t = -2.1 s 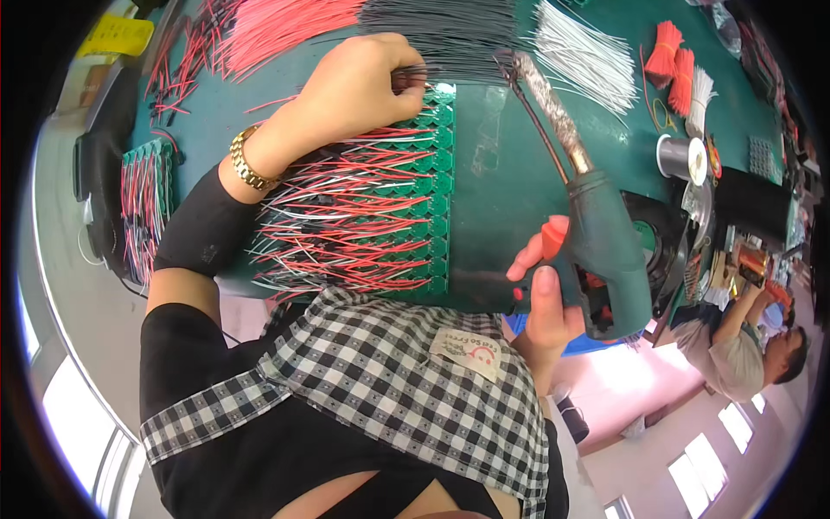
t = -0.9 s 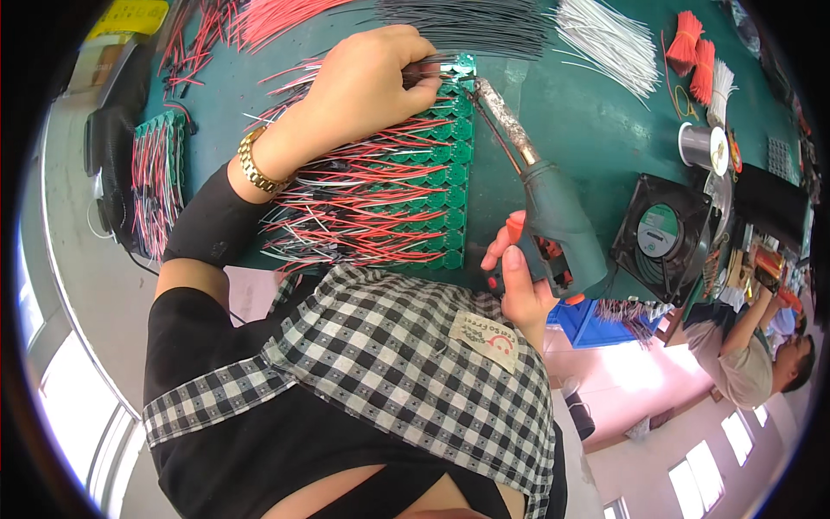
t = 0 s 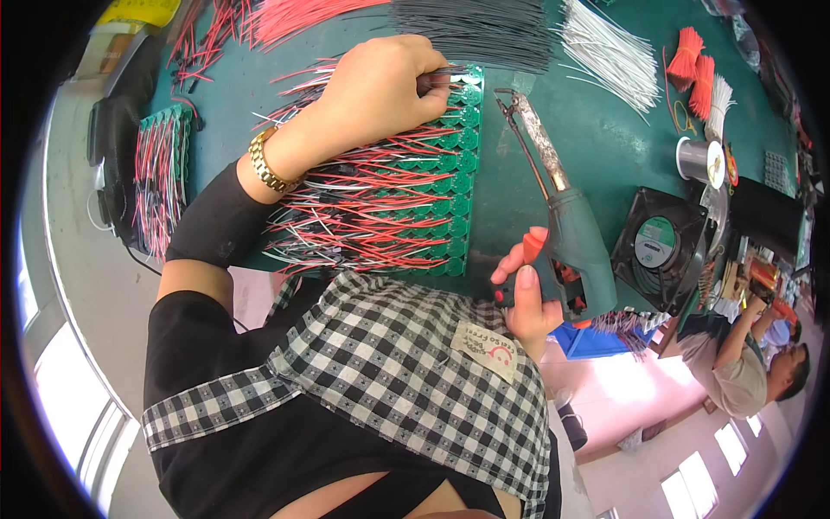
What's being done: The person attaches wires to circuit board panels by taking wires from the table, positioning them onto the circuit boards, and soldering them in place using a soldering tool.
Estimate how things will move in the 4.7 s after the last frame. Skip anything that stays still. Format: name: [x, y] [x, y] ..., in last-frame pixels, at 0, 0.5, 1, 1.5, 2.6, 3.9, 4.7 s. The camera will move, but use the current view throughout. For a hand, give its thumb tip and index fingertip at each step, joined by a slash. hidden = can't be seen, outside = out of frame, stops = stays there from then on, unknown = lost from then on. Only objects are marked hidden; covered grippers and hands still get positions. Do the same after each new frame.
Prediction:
dark green soldering gun: [571, 221] [571, 238] [559, 211] [529, 207] [574, 235] [545, 238] [563, 241]
small bunch of black wires: [432, 80] [437, 49] [433, 81] [426, 85] [426, 91] [434, 104] [446, 70]
left hand: [436, 86]/[436, 73] [434, 57]/[434, 45] [436, 86]/[432, 76] [430, 93]/[427, 80] [430, 93]/[426, 83] [436, 109]/[428, 101] [449, 75]/[446, 66]
right hand: [523, 268]/[536, 228] [524, 282]/[538, 243] [512, 253]/[525, 218] [486, 255]/[494, 249] [521, 283]/[538, 242] [498, 282]/[505, 260] [517, 287]/[532, 237]

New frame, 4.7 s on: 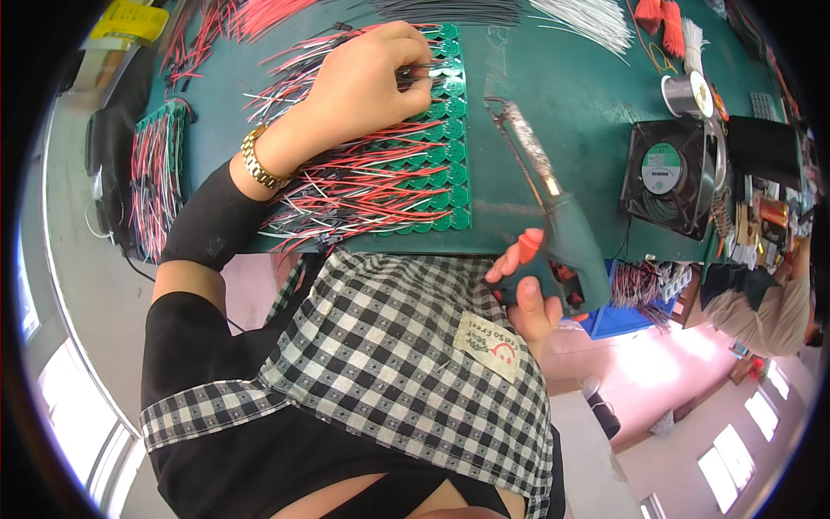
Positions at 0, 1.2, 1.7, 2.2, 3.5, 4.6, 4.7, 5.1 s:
dark green soldering gun: [567, 226] [527, 238] [556, 263] [555, 284] [550, 283] [539, 300] [539, 300] [549, 305]
small bunch of black wires: [412, 75] [416, 120] [413, 132] [408, 146] [411, 162] [399, 192] stops
left hand: [416, 80]/[411, 72] [420, 125]/[414, 116] [418, 133]/[410, 125] [421, 153]/[412, 143] [406, 162]/[409, 156] [413, 191]/[409, 183] stops
right hand: [528, 283]/[534, 228] [492, 287]/[490, 283] [517, 317]/[523, 261] [522, 332]/[524, 278] [515, 339]/[515, 278] [508, 347]/[505, 321] [507, 346]/[504, 322] [511, 349]/[514, 309]

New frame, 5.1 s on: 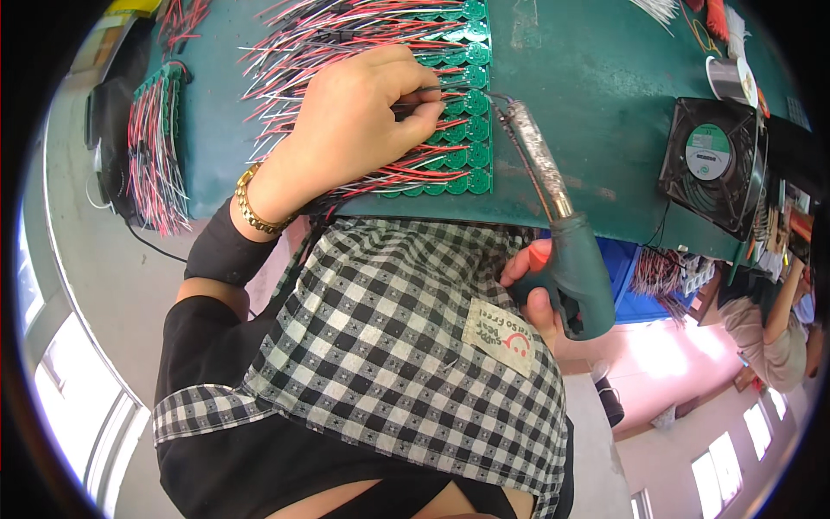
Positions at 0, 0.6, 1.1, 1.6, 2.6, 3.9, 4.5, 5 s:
dark green soldering gun: [575, 247] [588, 252] [576, 267] [563, 258] [575, 288] [584, 301] [569, 301] [568, 301]
small bunch of black wires: [412, 103] [418, 68] [408, 146] [411, 143] [417, 158] [423, 161] [431, 193] [429, 193]
left hand: [429, 105]/[427, 93] [424, 81]/[428, 63] [424, 137]/[422, 132] [426, 136]/[421, 132] [435, 154]/[429, 149] [435, 157]/[432, 153] [432, 182]/[429, 180] [430, 180]/[429, 179]
right hand: [529, 292]/[534, 247] [542, 301]/[552, 242] [537, 317]/[539, 261] [524, 309]/[527, 271] [541, 333]/[540, 286] [543, 344]/[546, 291] [532, 344]/[535, 302] [533, 342]/[540, 293]

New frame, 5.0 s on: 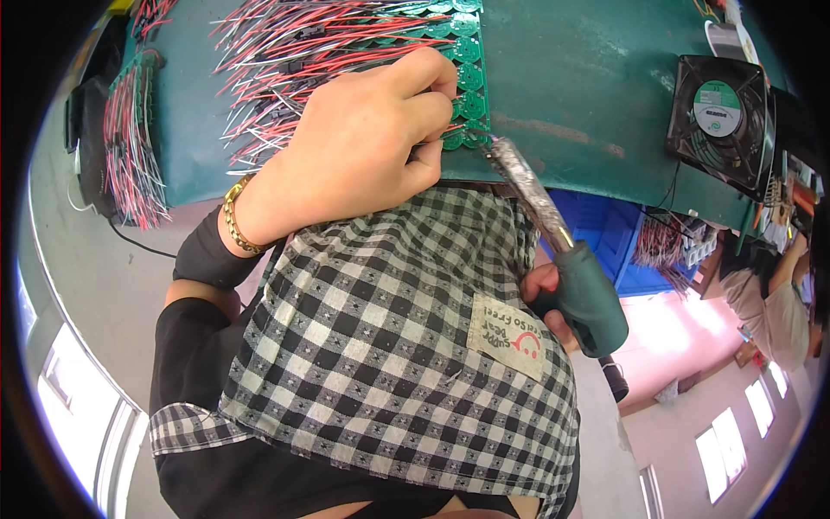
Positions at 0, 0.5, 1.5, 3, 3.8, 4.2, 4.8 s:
dark green soldering gun: [580, 270] [592, 270] [585, 250] [589, 241] [577, 202] [579, 182] [566, 177]
left hand: [421, 134]/[419, 131] [420, 133]/[421, 128] [432, 136]/[457, 104] [427, 130]/[456, 108] [412, 88]/[446, 59] [412, 69]/[440, 29] [406, 68]/[442, 29]
right hand: [543, 316]/[548, 262] [549, 320]/[554, 261] [540, 296]/[550, 249] [540, 284]/[549, 228] [529, 252]/[533, 217] [532, 237]/[531, 185] [519, 234]/[516, 205]

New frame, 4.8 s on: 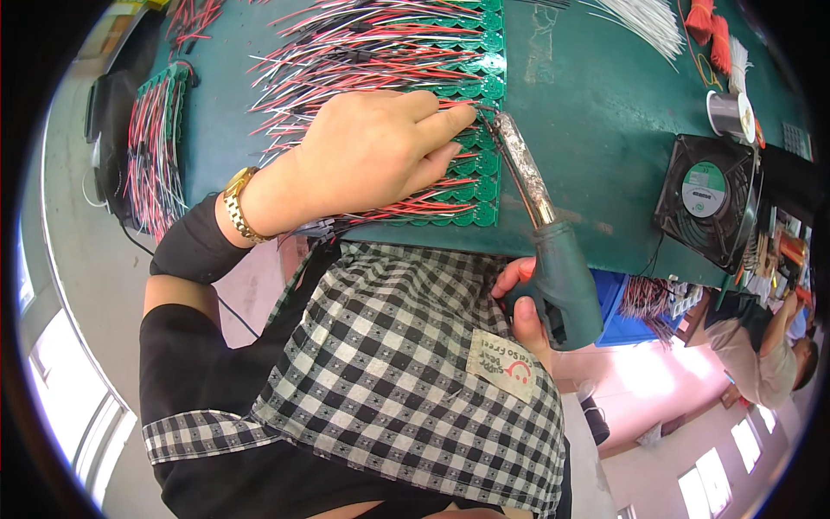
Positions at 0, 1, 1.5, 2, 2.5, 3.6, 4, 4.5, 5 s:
dark green soldering gun: [559, 253] [617, 259] [672, 205] [664, 202] [656, 231] [652, 235] [661, 168] [669, 98] [648, 155]
small bunch of white wires: hidden hidden hidden hidden outside hidden outside outside [444, 6]
left hand: [434, 144]/[470, 113] [440, 145]/[474, 114] [444, 82]/[459, 52] outside outside unknown
right hand: [513, 300]/[514, 273] [566, 301]/[581, 247] [627, 240]/[633, 197] [608, 237]/[623, 192] [595, 249]/[619, 207] [591, 248]/[615, 207] [610, 222]/[616, 170] [611, 162]/[622, 108] [595, 221]/[604, 164]

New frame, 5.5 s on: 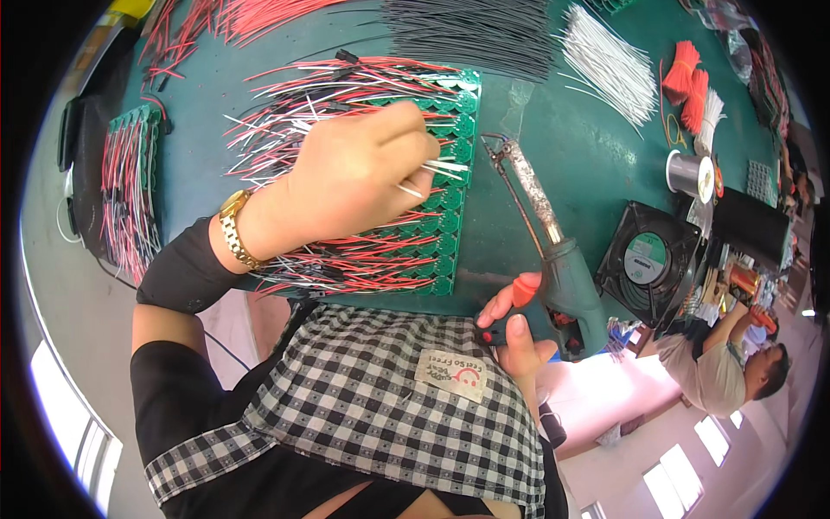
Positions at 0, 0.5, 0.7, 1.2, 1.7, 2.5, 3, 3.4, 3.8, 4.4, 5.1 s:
dark green soldering gun: [567, 269] [542, 286] [539, 282] [534, 257] [561, 286] [540, 270] [528, 271] [526, 264] [549, 287] [541, 290] [511, 282]
small bunch of white wires: [425, 166] [430, 144] [431, 139] [435, 126] [438, 116] [440, 124] [440, 125] [438, 123] [441, 120] [444, 113] [423, 146]
left hand: [408, 160]/[424, 153] [430, 148]/[432, 137] [433, 143]/[432, 133] [433, 126]/[435, 118] [437, 118]/[438, 107] [448, 134]/[452, 123] [444, 134]/[443, 124] [443, 132]/[441, 120] [443, 131]/[441, 119] [440, 121]/[459, 110] [417, 148]/[421, 141]
right hand: [513, 319]/[530, 271] [491, 329]/[506, 282] [486, 325]/[502, 280] [480, 304]/[492, 271] [497, 319]/[522, 274] [486, 308]/[504, 266] [479, 310]/[493, 274] [473, 304]/[484, 278] [491, 314]/[519, 275] [486, 311]/[515, 276] [467, 314]/[471, 294]

